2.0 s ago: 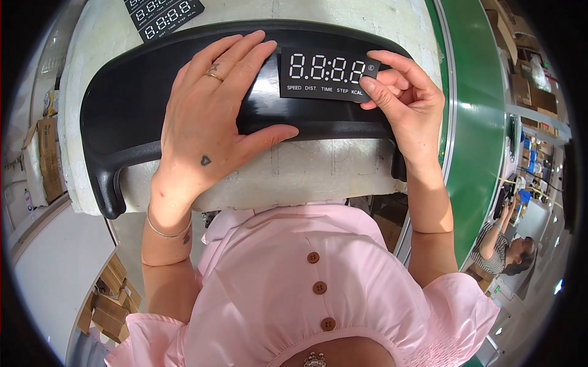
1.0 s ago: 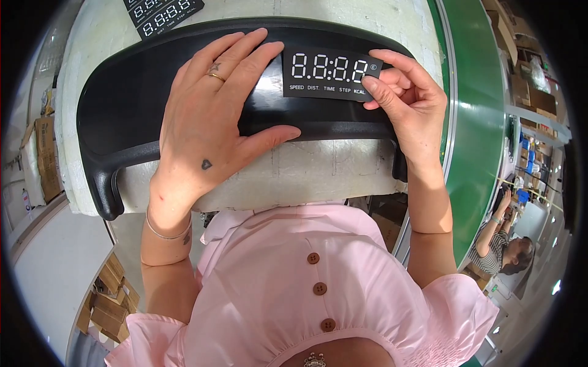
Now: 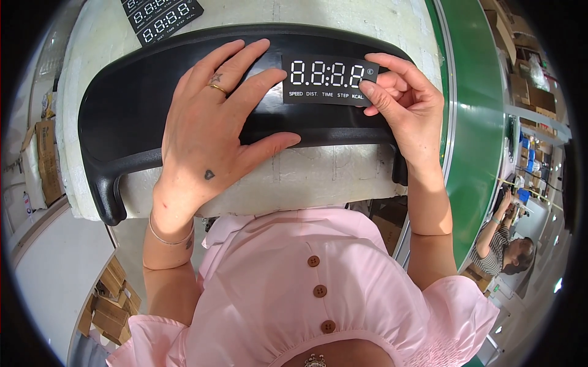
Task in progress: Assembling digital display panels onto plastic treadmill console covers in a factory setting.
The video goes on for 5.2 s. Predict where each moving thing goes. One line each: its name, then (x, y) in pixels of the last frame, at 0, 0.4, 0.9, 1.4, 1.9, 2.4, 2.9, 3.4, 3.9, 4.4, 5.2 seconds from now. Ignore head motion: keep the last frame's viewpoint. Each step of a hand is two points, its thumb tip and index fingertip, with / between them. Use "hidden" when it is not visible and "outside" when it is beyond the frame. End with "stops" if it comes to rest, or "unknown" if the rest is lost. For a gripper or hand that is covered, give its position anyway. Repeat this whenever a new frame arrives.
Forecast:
black digital display panel: (329, 80) (329, 80) (329, 80) (329, 80) (328, 80) (323, 88) (345, 84) (331, 86) stops
right hand: (361, 85)/(364, 56) (361, 85)/(364, 56) (361, 85)/(364, 55) (361, 85)/(364, 55) (359, 84)/(362, 54) (360, 120)/(362, 92) (379, 89)/(383, 57) (365, 90)/(368, 59) stops

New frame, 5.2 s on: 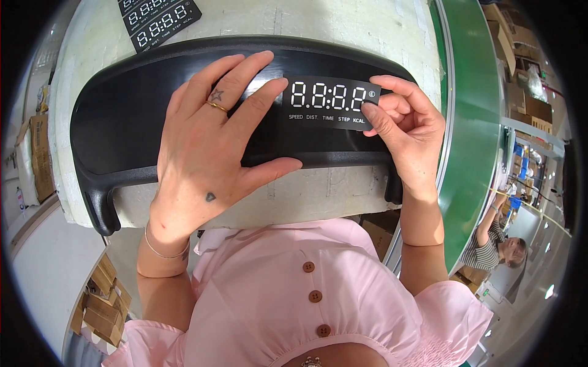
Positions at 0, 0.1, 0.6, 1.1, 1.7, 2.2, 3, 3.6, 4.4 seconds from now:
left hand: (276, 161)/(276, 85) (275, 161)/(277, 85) (272, 159)/(270, 107) (267, 156)/(265, 123) (265, 153)/(254, 134) unknown
right hand: (364, 109)/(370, 78) (365, 108)/(370, 77) (364, 107)/(370, 76) (364, 107)/(369, 74) (362, 105)/(367, 74) (364, 103)/(368, 73) (356, 110)/(362, 85) (360, 104)/(364, 89) (358, 107)/(370, 89)

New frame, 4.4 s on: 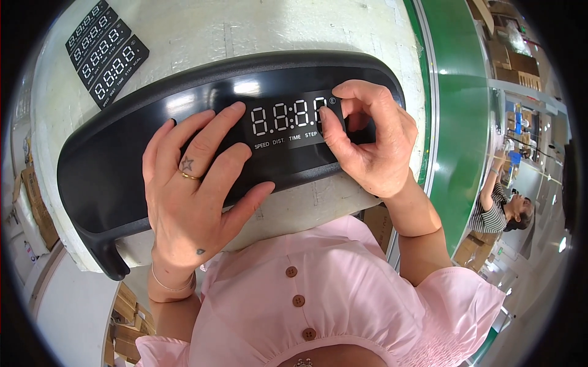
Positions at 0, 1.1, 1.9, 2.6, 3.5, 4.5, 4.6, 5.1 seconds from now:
black digital display panel: (290, 123) (291, 126) (290, 127) (293, 126) (291, 122) (291, 114) (295, 110) (291, 115)
right hand: (329, 112)/(337, 93) (329, 108)/(339, 92) (329, 109)/(335, 104) (330, 109)/(337, 101) (330, 103)/(332, 93) (324, 100)/(325, 80) (325, 100)/(327, 79) (324, 101)/(325, 73)

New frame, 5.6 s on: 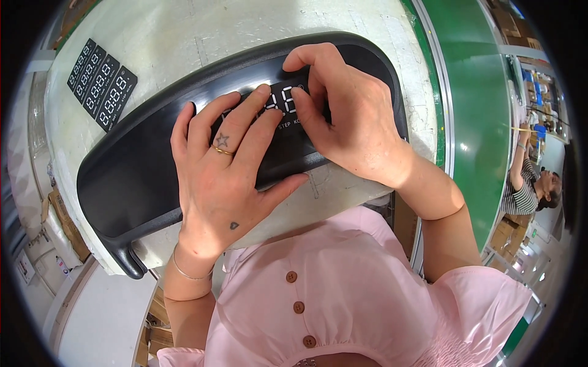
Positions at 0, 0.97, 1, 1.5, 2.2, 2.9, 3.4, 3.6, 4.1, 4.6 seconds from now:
black plastic console cover: (164, 151) (164, 151) (164, 151) (164, 151) (220, 141) hidden (502, 108) (494, 102) (499, 119) (499, 119)
black digital display panel: (273, 109) (265, 111) (265, 111) (265, 111) (265, 117) (494, 81) hidden hidden hidden hidden
black plastic console cover: hidden hidden hidden hidden outside outside outside outside (481, 11) hidden
left hand: (292, 172)/(268, 117) (294, 173)/(273, 123) (293, 173)/(272, 123) (279, 175)/(212, 76) (322, 231)/(329, 216) (305, 211)/(307, 196) (308, 213)/(314, 198) (310, 205)/(315, 190) (320, 178)/(334, 163) unknown
right hand: (305, 92)/(293, 66) (294, 101)/(282, 39) (294, 108)/(278, 42) (221, 141)/(206, 77) (191, 138)/(200, 76) (531, 116)/(543, 98) (490, 114)/(500, 126) (483, 105)/(494, 109) (452, 27)/(455, 19) unknown

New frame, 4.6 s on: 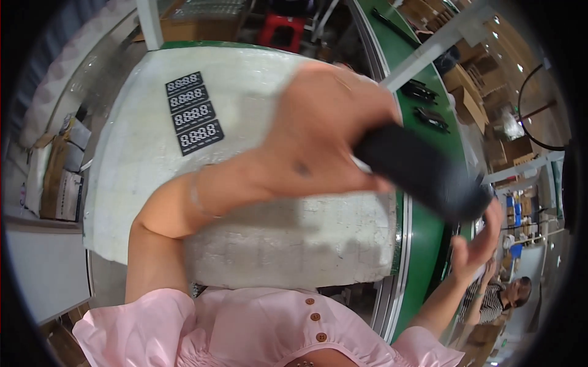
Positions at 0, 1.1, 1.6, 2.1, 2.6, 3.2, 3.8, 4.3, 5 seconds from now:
black plastic console cover: (423, 172) (255, 200) stops
black digital display panel: (184, 83) (180, 91) (215, 50) (269, 75) (278, 76) (236, 97) (302, 110) (293, 118) (300, 194)
sheet of display panels: (194, 116) (184, 127) (235, 93) (267, 114) (281, 117) (186, 117) (191, 112) stops
left hand: (371, 161)/(372, 128) (191, 93)/(175, 77) (232, 26)/(230, 25) (295, 54)/(301, 49) (292, 46)/(298, 40) (151, 80)/(153, 73) (330, 307)/(343, 293) (303, 290)/(324, 274) (260, 229)/(278, 152)
right hand: (451, 231)/(487, 192) (219, 145)/(224, 137) (244, 111)/(249, 89) (299, 76)/(325, 56) (299, 84)/(313, 75) (262, 100)/(266, 94) (327, 117)/(326, 116) (323, 121)/(329, 108) (324, 189)/(323, 174)

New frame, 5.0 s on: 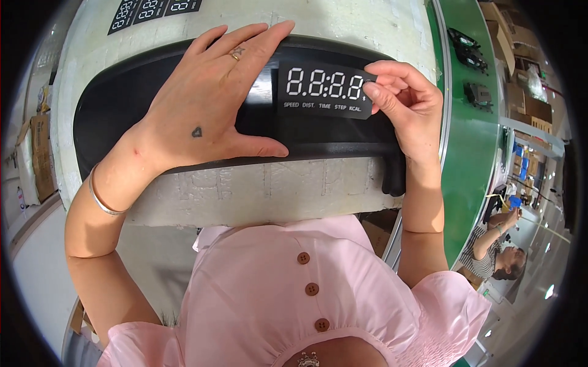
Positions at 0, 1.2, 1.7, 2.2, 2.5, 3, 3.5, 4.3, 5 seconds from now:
black digital display panel: (325, 92) (325, 87) (325, 87) (324, 90) (323, 92) (377, 55) (332, 89) (325, 92) (324, 95)

